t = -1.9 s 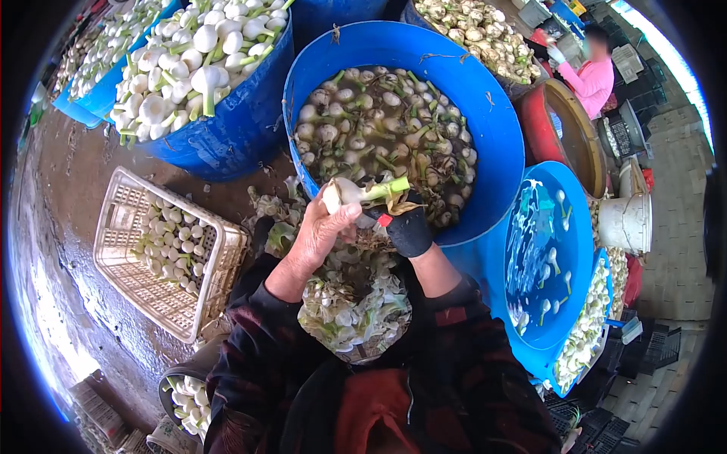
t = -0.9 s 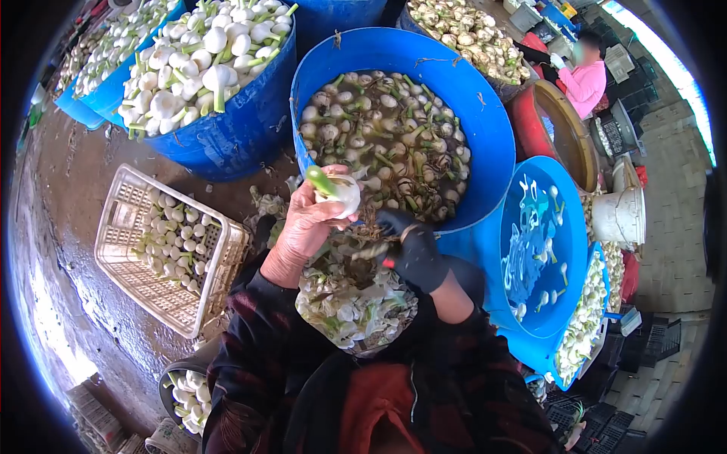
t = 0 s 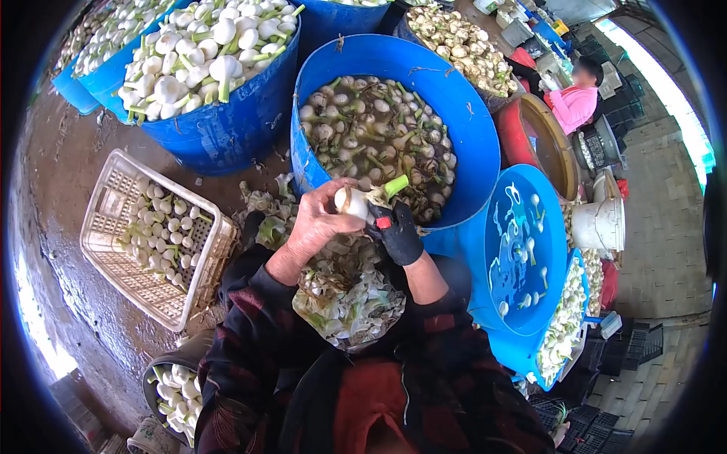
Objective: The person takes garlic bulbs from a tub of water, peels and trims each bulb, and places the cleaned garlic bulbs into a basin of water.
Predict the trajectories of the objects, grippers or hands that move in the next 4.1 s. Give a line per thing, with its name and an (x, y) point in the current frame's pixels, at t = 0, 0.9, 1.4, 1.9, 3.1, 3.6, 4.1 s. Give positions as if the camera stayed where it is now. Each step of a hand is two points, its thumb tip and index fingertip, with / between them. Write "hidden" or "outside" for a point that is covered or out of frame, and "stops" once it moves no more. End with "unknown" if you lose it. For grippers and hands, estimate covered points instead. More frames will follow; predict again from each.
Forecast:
small red-handled knife: (382, 221) (399, 232) (397, 255) (387, 238) (407, 249) (487, 241) (452, 183)
garlic bulb with green stem: (354, 203) (363, 210) (364, 216) (367, 224) (386, 244) (453, 229) hidden
left hand: (362, 218)/(358, 185) (359, 203)/(360, 195) (379, 242)/(370, 198) (380, 248)/(372, 207) (396, 245)/(388, 238) (398, 263)/(384, 272) (378, 260)/(382, 257)
right hand: (366, 217)/(364, 205) (384, 220)/(388, 209) (390, 242)/(395, 219) (385, 224)/(393, 213) (400, 232)/(405, 225) (470, 231)/(476, 222) (450, 176)/(450, 171)

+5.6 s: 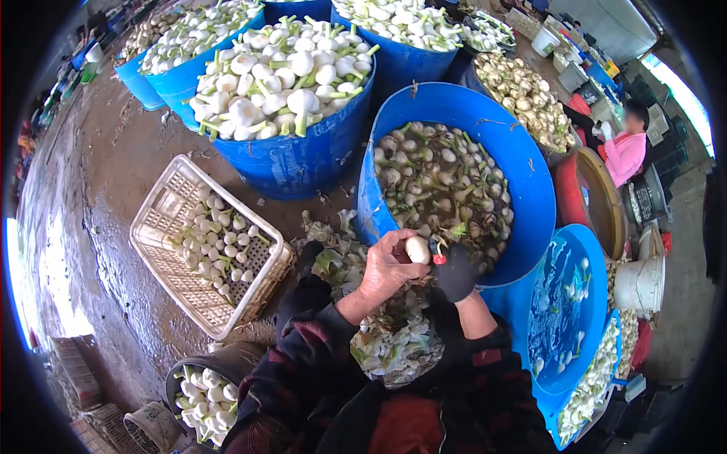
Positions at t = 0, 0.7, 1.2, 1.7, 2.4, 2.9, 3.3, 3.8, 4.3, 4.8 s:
small red-handled knife: (438, 257) (448, 270) (444, 287) (442, 290) (440, 294) (454, 298) (458, 298) (452, 295) (392, 300) (427, 240)
garlic bulb with green stem: (418, 250) (417, 256) (414, 252) (420, 263) (422, 266) (427, 278) (433, 272) (433, 269) (331, 237) hidden
left hand: (426, 267)/(416, 234) (413, 240)/(426, 254) (419, 260)/(421, 236) (423, 279)/(420, 245) (432, 280)/(433, 245) (420, 270)/(424, 263) (418, 263)/(424, 259) (416, 268)/(416, 275) (422, 285)/(425, 277) (423, 276)/(427, 266)
right hand: (430, 251)/(431, 242) (437, 257)/(437, 245) (436, 281)/(440, 263) (436, 275)/(438, 254) (432, 276)/(439, 255) (447, 282)/(448, 267) (450, 282)/(455, 266) (447, 278)/(452, 261) (395, 276)/(397, 256) (431, 198)/(428, 190)

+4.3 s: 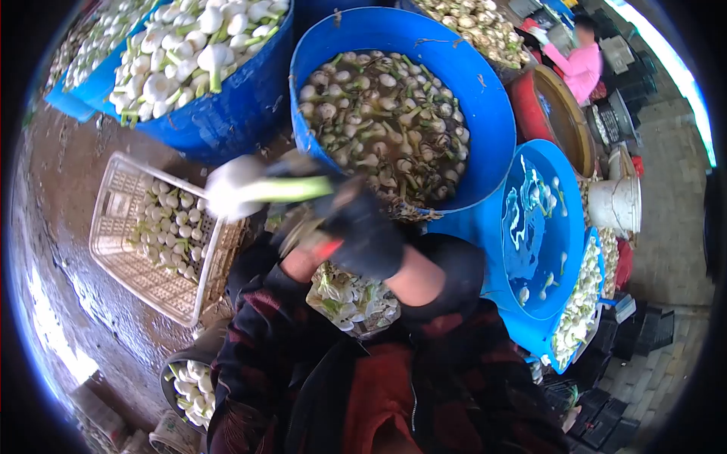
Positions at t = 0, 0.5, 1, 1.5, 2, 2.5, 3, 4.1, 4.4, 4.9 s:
small red-handled knife: (324, 246) (360, 168) (383, 123) (369, 173) (371, 218) (398, 199) (392, 251) (384, 224) (391, 233) (404, 249)
garlic bulb with green stem: hidden hidden (357, 138) (347, 177) (328, 196) (350, 189) (345, 190) (353, 202) (330, 194) (376, 252)
left hand: (368, 221)/(370, 211) (367, 210)/(369, 198) (349, 165)/(337, 153) (356, 193)/(333, 157) (313, 176)/(332, 179) (335, 181)/(352, 184) (356, 211)/(346, 161) (335, 191)/(349, 180) (311, 167)/(337, 166) (392, 244)/(390, 236)
right hand: (324, 217)/(317, 192) (371, 125)/(367, 118) (370, 117)/(362, 113) (357, 164)/(365, 167) (363, 211)/(355, 192) (375, 190)/(377, 176) (387, 236)/(378, 209) (386, 214)/(391, 206) (370, 269)/(369, 256) (391, 239)/(396, 219)

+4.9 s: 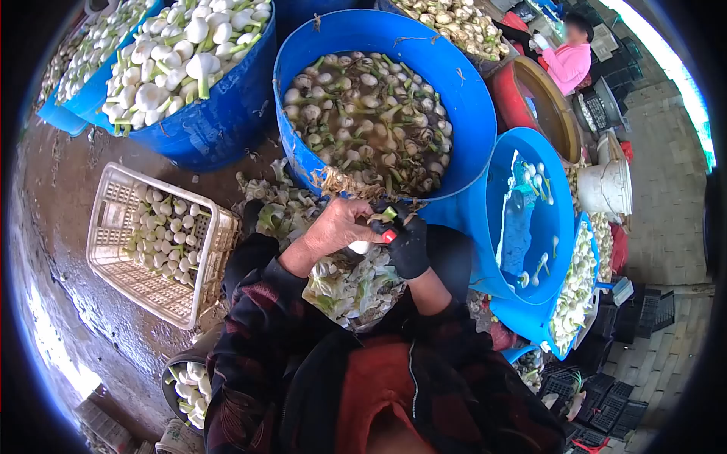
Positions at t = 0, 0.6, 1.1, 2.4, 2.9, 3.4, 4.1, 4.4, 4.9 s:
small red-handled knife: (387, 235) (421, 164) hidden (369, 190) (368, 207) (376, 195) (374, 211) (371, 209) (398, 217)
left hand: (376, 230)/(374, 223) (360, 247)/(356, 224) (363, 203)/(358, 193) (353, 204)/(332, 171) (309, 163)/(332, 178) (336, 176)/(342, 175) (351, 204)/(341, 171) (348, 212)/(349, 177) (307, 172)/(326, 165)
right hand: (374, 225)/(379, 207) (416, 157)/(414, 138) (353, 146)/(354, 138) (351, 183)/(349, 173) (353, 193)/(352, 169) (361, 186)/(359, 176) (371, 199)/(364, 170) (375, 196)/(365, 179) (381, 204)/(375, 199)

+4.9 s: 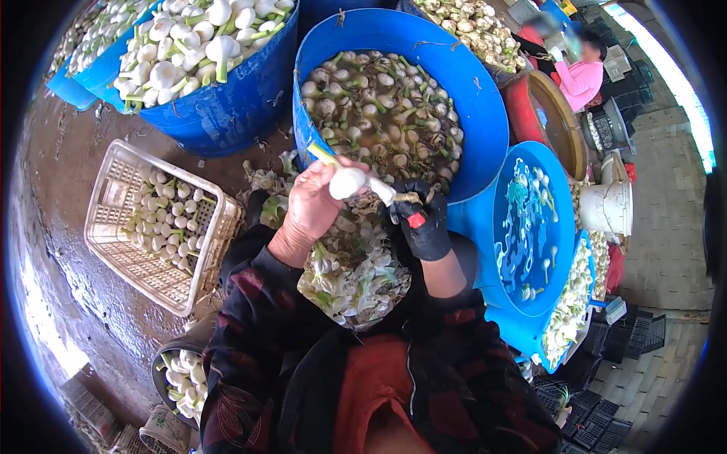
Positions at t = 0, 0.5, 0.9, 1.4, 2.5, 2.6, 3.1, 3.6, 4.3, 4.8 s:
small red-handled knife: (415, 219) (398, 239) (374, 182) hidden (409, 157) (391, 164) (374, 167) (376, 188) (397, 206) (384, 202)
garlic bulb with green stem: (346, 182) (364, 218) (292, 162) hidden hidden hidden hidden hidden hidden hidden
garlic bulb with green stem: hidden hidden hidden hidden (343, 144) (354, 155) (348, 161) (351, 162) (350, 170) (363, 184)
left hand: (328, 165)/(347, 160) (373, 211)/(377, 203) (384, 220)/(381, 219) (381, 194)/(381, 197) (354, 156)/(339, 131) (365, 171)/(349, 144) (363, 172)/(343, 152) (342, 149)/(352, 161) (362, 183)/(354, 150) (371, 202)/(366, 166)
right hand: (398, 205)/(392, 200) (385, 226)/(388, 199) (353, 150)/(343, 128) (342, 140)/(348, 134) (396, 141)/(386, 153) (374, 158)/(369, 157) (362, 164)/(356, 149) (367, 172)/(364, 164) (383, 198)/(382, 176) (386, 185)/(388, 183)

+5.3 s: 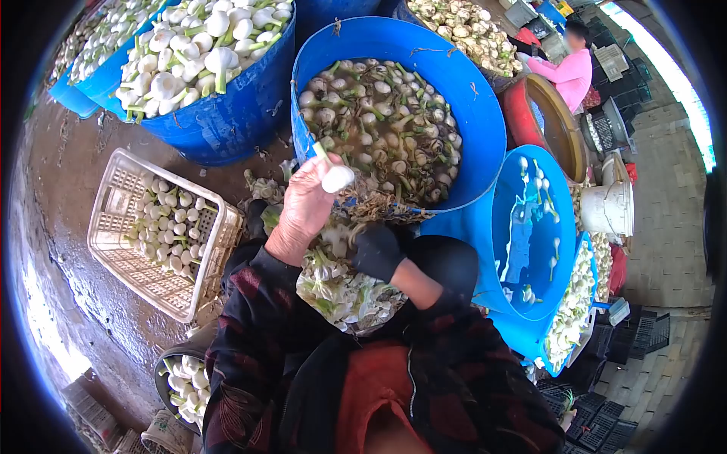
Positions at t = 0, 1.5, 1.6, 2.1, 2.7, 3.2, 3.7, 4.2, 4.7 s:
small red-handled knife: hidden (371, 151) (375, 158) (367, 169) (368, 193) (372, 190) (374, 207) (376, 207) (381, 208)
garlic bulb with green stem: hidden (335, 153) (339, 159) (343, 172) (338, 170) (338, 178) (346, 181) (345, 182) (351, 184)
left hand: (320, 164)/(334, 159) (345, 165)/(335, 145) (351, 174)/(334, 148) (351, 189)/(335, 163) (341, 163)/(346, 170) (350, 185)/(343, 164) (357, 201)/(344, 168) (357, 201)/(347, 171) (353, 182)/(354, 170)
right hand: (348, 250)/(357, 248) (355, 135)/(355, 140) (357, 145)/(369, 155) (352, 162)/(353, 156) (354, 184)/(354, 173) (367, 180)/(375, 177) (369, 192)/(369, 181) (366, 189)/(374, 195) (376, 186)/(374, 186)

